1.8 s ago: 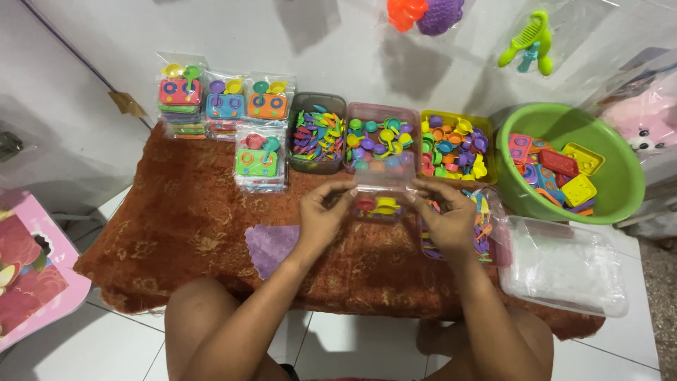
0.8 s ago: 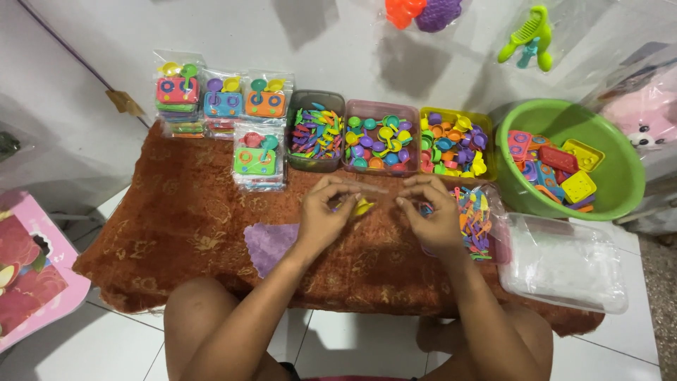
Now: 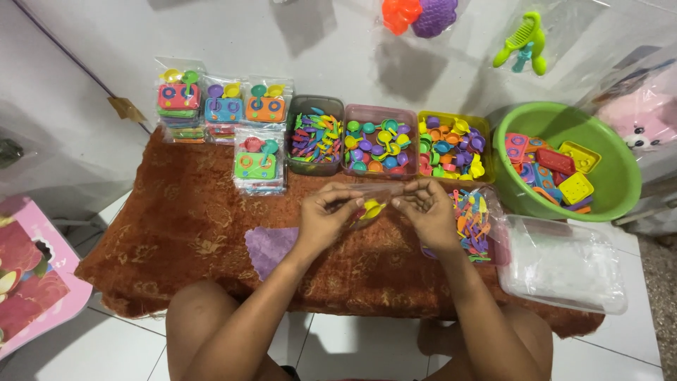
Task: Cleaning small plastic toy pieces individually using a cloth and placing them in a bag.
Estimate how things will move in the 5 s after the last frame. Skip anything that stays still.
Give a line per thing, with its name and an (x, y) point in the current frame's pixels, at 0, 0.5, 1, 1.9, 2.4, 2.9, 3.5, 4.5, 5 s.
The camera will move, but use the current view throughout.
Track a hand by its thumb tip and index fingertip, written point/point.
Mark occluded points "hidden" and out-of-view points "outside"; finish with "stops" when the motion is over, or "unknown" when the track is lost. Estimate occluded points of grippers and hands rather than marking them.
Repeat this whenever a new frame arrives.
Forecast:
clear bag with purple toy stove set: (374, 204) (378, 204) (379, 202) (379, 204) (377, 200) (210, 121) (207, 170) (216, 156) (216, 156)
left hand: (363, 204)/(361, 194) (359, 204)/(360, 191) (358, 200)/(359, 195) (377, 219)/(366, 191) (368, 209)/(358, 191) (190, 134)/(179, 125) (188, 171)/(186, 159) (408, 251)/(419, 243) unknown
right hand: (393, 203)/(406, 187) (390, 204)/(396, 193) (400, 200)/(403, 194) (384, 219)/(398, 178) (391, 217)/(406, 181) (418, 213)/(430, 169) (405, 226)/(406, 186) (413, 214)/(410, 208) (414, 221)/(418, 202)

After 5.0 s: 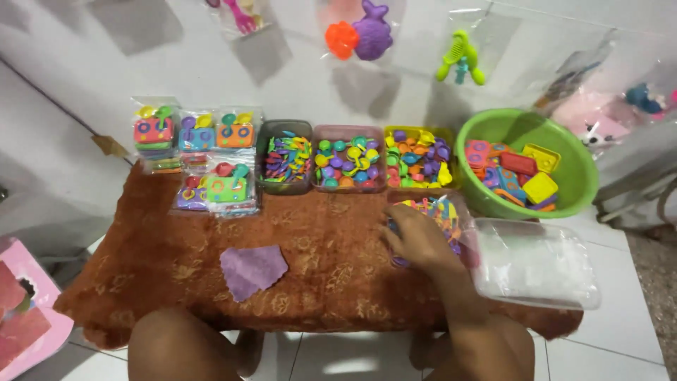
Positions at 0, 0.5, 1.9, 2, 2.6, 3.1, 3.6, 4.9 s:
purple cleaning cloth: (252, 270) (252, 270) (306, 239) (311, 234) (323, 211) (315, 200) (323, 212) (323, 215)
blue toy stove with orange burners: (507, 184) (507, 184) (507, 184) (507, 184) (505, 144) (335, 209) (349, 210) (354, 208)
right hand: (383, 233)/(386, 214) (451, 199)/(455, 184) (515, 181)/(523, 181) (516, 181)/(525, 183) (500, 152)/(517, 135) (314, 236)/(313, 221) (324, 229)/(340, 199) (324, 230)/(346, 193)

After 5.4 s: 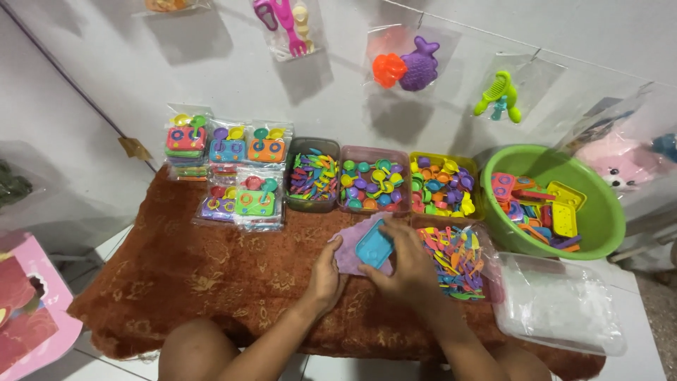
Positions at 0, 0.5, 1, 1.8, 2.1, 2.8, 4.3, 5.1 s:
purple cleaning cloth: (354, 243) (356, 239) (358, 242) (377, 236) (378, 238) (374, 237) (358, 241) (347, 251)
blue toy stove with orange burners: (374, 244) (362, 252) (365, 252) (365, 246) (359, 241) (364, 245) (335, 254) hidden
left hand: (337, 241)/(356, 233) (356, 250)/(363, 254) (369, 254)/(360, 238) (374, 261)/(367, 230) (371, 257)/(356, 224) (366, 249)/(355, 217) (316, 231)/(343, 226) (324, 240)/(346, 235)
right hand: (364, 266)/(384, 225) (353, 275)/(364, 235) (396, 228)/(384, 228) (377, 237)/(386, 252) (385, 232)/(392, 260) (370, 244)/(380, 274) (354, 272)/(340, 256) (345, 276)/(333, 249)

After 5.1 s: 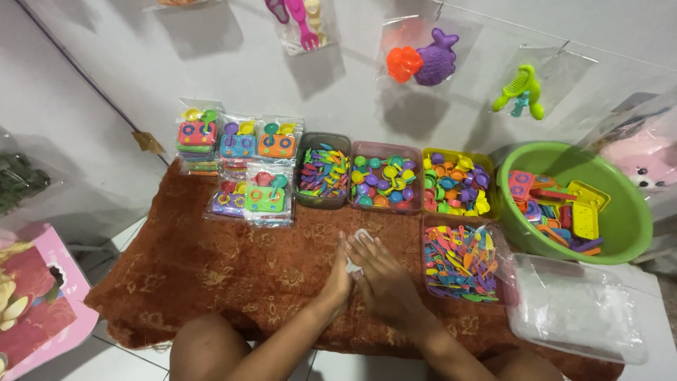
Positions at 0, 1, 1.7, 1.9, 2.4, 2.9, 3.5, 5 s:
purple cleaning cloth: (360, 249) (362, 239) (375, 242) (376, 245) (378, 242) (379, 233) (377, 236) (370, 236)
blue toy stove with orange burners: hidden (355, 263) (377, 260) (378, 259) (375, 249) (369, 250) (371, 257) (353, 250)
left hand: (337, 237)/(359, 232) (340, 239)/(348, 226) (382, 257)/(377, 225) (389, 268)/(381, 225) (379, 271)/(370, 219) (367, 245)/(379, 231) (363, 244)/(381, 247) (339, 240)/(354, 236)
right hand: (357, 275)/(346, 246) (367, 273)/(354, 244) (390, 252)/(380, 256) (393, 250)/(385, 266) (391, 250)/(380, 247) (384, 259)/(370, 234) (386, 259)/(375, 236) (377, 268)/(362, 254)

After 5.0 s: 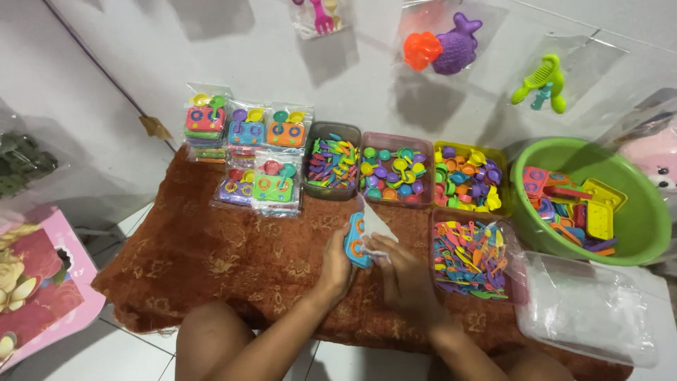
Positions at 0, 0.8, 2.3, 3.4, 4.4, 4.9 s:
purple cleaning cloth: (376, 226) (364, 230) (409, 233) (378, 239) (394, 240) (391, 245)
blue toy stove with orange burners: (358, 240) (346, 233) (359, 237) (365, 243) (374, 246) (374, 250)
left hand: (344, 231)/(358, 227) (331, 225)/(350, 223) (346, 226)/(362, 215) (353, 232)/(369, 230) (386, 248)/(380, 221) (379, 234)/(373, 220)
right hand: (382, 259)/(367, 245) (367, 268)/(354, 251) (434, 233)/(425, 232) (387, 253)/(384, 261) (404, 234)/(403, 263) (387, 243)/(396, 268)

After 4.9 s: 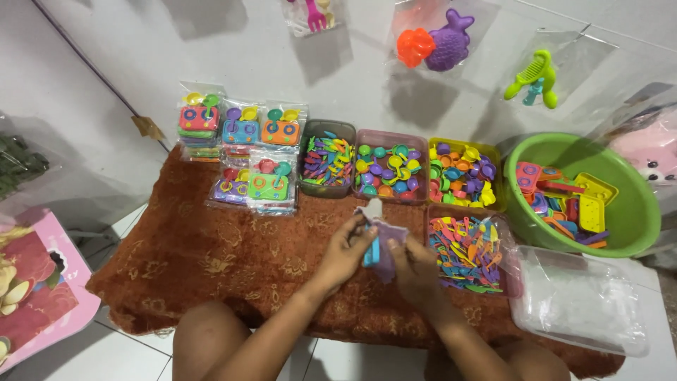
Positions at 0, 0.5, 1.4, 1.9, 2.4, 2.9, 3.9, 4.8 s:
purple cleaning cloth: (387, 241) (384, 239) (396, 229) (401, 231) (380, 228) (401, 238) (391, 236) (369, 223)
blue toy stove with orange burners: (370, 247) (368, 247) (369, 228) (364, 226) (376, 235) (373, 232) (367, 227) (357, 215)
left hand: (376, 231)/(369, 217) (362, 221)/(365, 220) (360, 232)/(365, 231) (360, 237)/(361, 220) (371, 234)/(383, 244) (365, 231)/(374, 243) (355, 228)/(367, 246) (353, 235)/(368, 235)
right hand: (383, 240)/(392, 264) (369, 254)/(382, 257) (392, 235)/(409, 209) (404, 217)/(407, 224) (386, 244)/(378, 228) (406, 223)/(408, 243) (397, 233)/(394, 244) (375, 261)/(362, 239)

